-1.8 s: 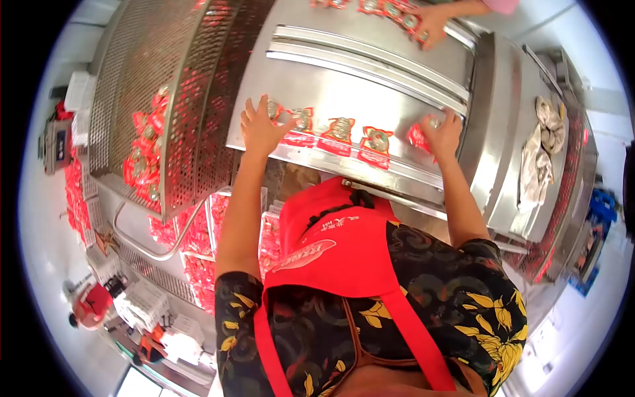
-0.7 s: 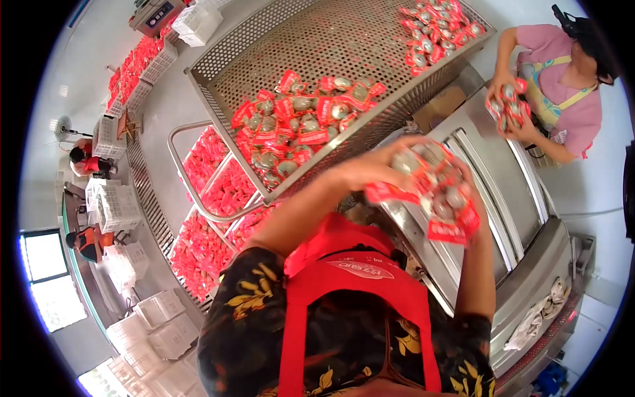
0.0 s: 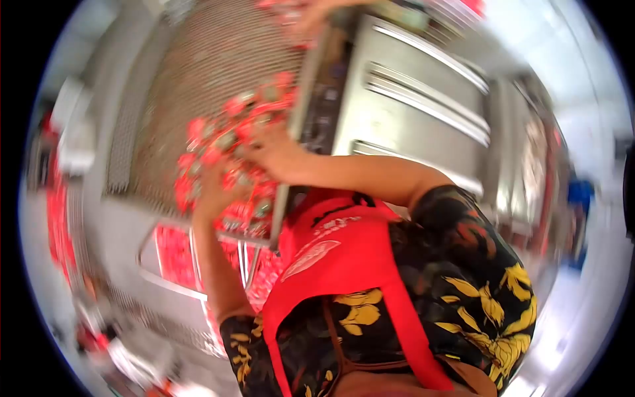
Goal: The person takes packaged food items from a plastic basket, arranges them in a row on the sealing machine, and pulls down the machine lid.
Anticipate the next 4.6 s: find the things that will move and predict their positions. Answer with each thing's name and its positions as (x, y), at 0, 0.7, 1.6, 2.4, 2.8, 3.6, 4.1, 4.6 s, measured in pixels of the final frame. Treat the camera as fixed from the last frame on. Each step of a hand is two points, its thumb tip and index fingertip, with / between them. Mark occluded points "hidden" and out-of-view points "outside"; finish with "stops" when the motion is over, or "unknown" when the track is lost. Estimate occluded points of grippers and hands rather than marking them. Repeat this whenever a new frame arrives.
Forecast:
left hand: (247, 187)/(231, 157) (283, 155)/(270, 139) (449, 147)/(447, 134) (468, 236)/(465, 228) (472, 244)/(469, 236) (480, 245)/(477, 239) (467, 238)/(465, 233) (460, 243)/(457, 240)
right hand: (265, 171)/(246, 151) (466, 199)/(467, 191) (489, 294)/(487, 293) (463, 327)/(470, 336) (465, 327)/(470, 335) (462, 332)/(462, 332) (462, 331)/(464, 330) (468, 342)/(469, 341)

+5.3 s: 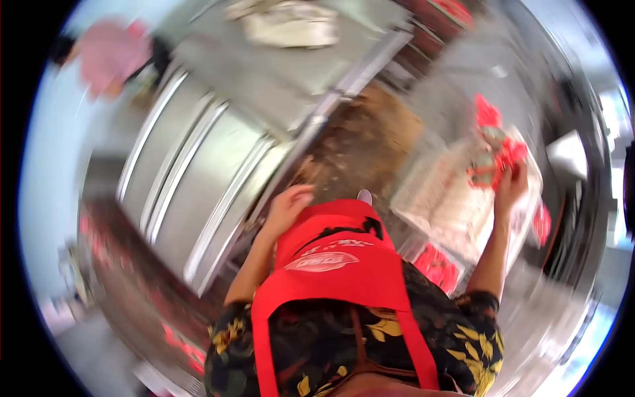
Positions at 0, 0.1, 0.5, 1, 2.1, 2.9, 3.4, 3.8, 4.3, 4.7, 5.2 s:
bunch of unsealed red food packets: (496, 162) (451, 138) (218, 165) (176, 228) (173, 220) stops
red and clear food packet: hidden hidden hidden hidden (216, 182) (230, 160) (228, 159) (229, 160) (235, 150) (233, 149) (244, 147)
left hand: (308, 199)/(311, 190) (303, 199)/(308, 189) (239, 233)/(238, 222) (194, 272)/(193, 267) (208, 192)/(209, 191) (221, 172)/(217, 166) (217, 173)/(213, 166) (223, 175)/(218, 168) (230, 165)/(226, 158) (226, 160)/(227, 160) (237, 159)/(236, 159)
right hand: (510, 166)/(510, 160) (467, 142)/(466, 134) (215, 158)/(207, 161) (164, 232)/(165, 233) (218, 174)/(219, 173) (242, 156)/(236, 149) (238, 157)/(230, 145) (238, 155)/(229, 143) (246, 143)/(241, 136) (250, 149)/(244, 149) (254, 149)/(248, 146)

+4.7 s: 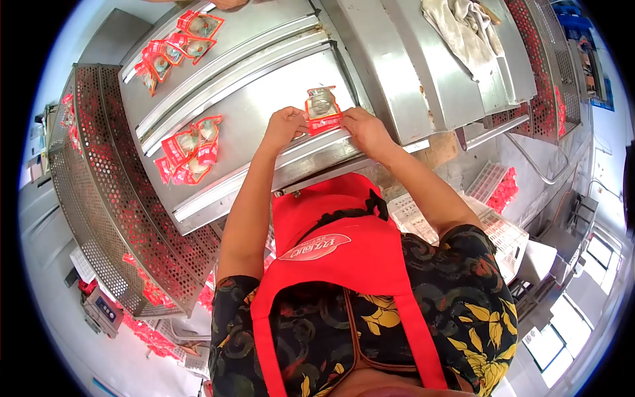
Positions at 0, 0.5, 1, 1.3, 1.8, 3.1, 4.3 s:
red and clear food packet: (322, 109) (338, 115) stops
red and clear food packet: (207, 133) (207, 133) (218, 133) (270, 127) (278, 125) (299, 133) (295, 133)
red and clear food packet: (181, 146) (181, 146) (181, 146) (181, 146) (181, 146) (181, 146) (232, 142)
left hand: (307, 118)/(307, 116) (320, 123)/(317, 120) (225, 144)/(222, 142) (246, 139)/(241, 137) (261, 140)/(254, 128) (283, 143)/(281, 141) (226, 160)/(223, 152)
right hand: (352, 131)/(345, 125) (358, 134)/(353, 127) (292, 145)/(294, 138) (278, 126)/(280, 127) (294, 125)/(290, 115) (323, 148)/(322, 145) (253, 138)/(249, 130)

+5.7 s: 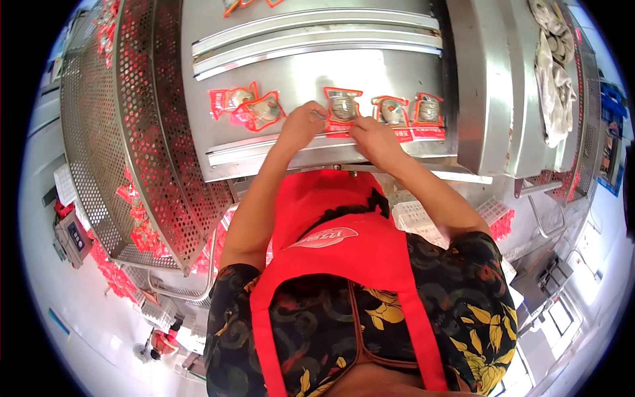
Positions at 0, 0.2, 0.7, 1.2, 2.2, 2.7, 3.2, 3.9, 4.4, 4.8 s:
red and clear food packet: (341, 111) (348, 120) (353, 118) stops
red and clear food packet: (259, 112) (259, 112) (278, 111) (298, 103) (305, 115) (311, 120) stops
red and clear food packet: (232, 99) (232, 99) (232, 99) (232, 99) (232, 99) (242, 111) (247, 116) (255, 113) (256, 119) (255, 119)
left hand: (324, 125)/(321, 117) (298, 126)/(289, 117) (258, 130)/(247, 118) (273, 109)/(276, 112) (285, 125)/(283, 128) (241, 122)/(238, 119) (235, 128)/(240, 120) (240, 130)/(243, 117) (245, 129)/(243, 130) (244, 131)/(244, 128)
right hand: (358, 142)/(356, 137) (356, 149)/(358, 142) (279, 120)/(278, 126) (303, 122)/(307, 110) (310, 148)/(309, 137) (269, 130)/(271, 125) (255, 123)/(262, 108) (273, 120)/(273, 104) (269, 147)/(263, 140) (277, 149)/(272, 143)

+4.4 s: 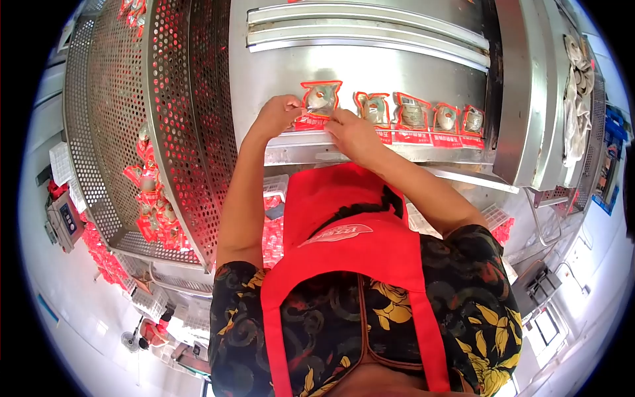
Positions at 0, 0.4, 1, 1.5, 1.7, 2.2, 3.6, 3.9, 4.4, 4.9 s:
red and clear food packet: hidden hidden hidden hidden hidden hidden hidden hidden (487, 286) (494, 302)
left hand: (304, 113)/(300, 114) (301, 115)/(301, 112) (299, 115)/(298, 113) (298, 115)/(299, 107) (293, 119)/(296, 110) (300, 116)/(298, 116) (373, 139)/(381, 127) (379, 153)/(382, 145) (363, 223)/(363, 217) (435, 240)/(434, 234)
right hand: (335, 135)/(331, 127) (345, 138)/(341, 132) (347, 138)/(346, 132) (343, 112)/(346, 97) (338, 114)/(343, 94) (338, 132)/(338, 116) (477, 268)/(483, 265) (491, 304)/(493, 303) (479, 283)/(484, 287) (493, 306)/(493, 306)

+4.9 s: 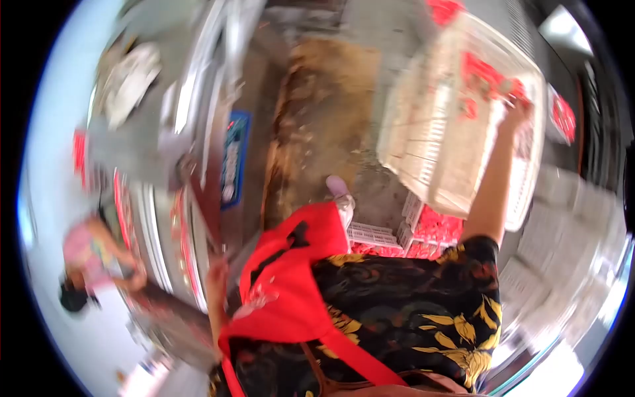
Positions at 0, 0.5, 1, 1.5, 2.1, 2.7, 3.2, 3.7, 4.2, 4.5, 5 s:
red and clear food packet: (510, 93) (185, 259) (183, 291) (185, 289) (197, 280) (195, 284) (194, 294) stops
left hand: (226, 268)/(227, 264) (175, 287)/(185, 277) (172, 309)/(172, 300) (175, 310)/(176, 304) (192, 299)/(187, 293) (195, 297)/(193, 294) (189, 309)/(186, 309) (190, 301)/(189, 298) (189, 302)/(181, 300) (193, 306)/(185, 303) (212, 308)/(204, 306)
right hand: (517, 98)/(520, 96) (177, 278)/(168, 282) (172, 306)/(174, 304) (173, 297)/(174, 295) (189, 288)/(187, 288) (188, 306)/(184, 302) (195, 311)/(190, 310) (185, 277)/(180, 278) (179, 260)/(176, 259) (181, 261)/(174, 262) (173, 212)/(164, 214)

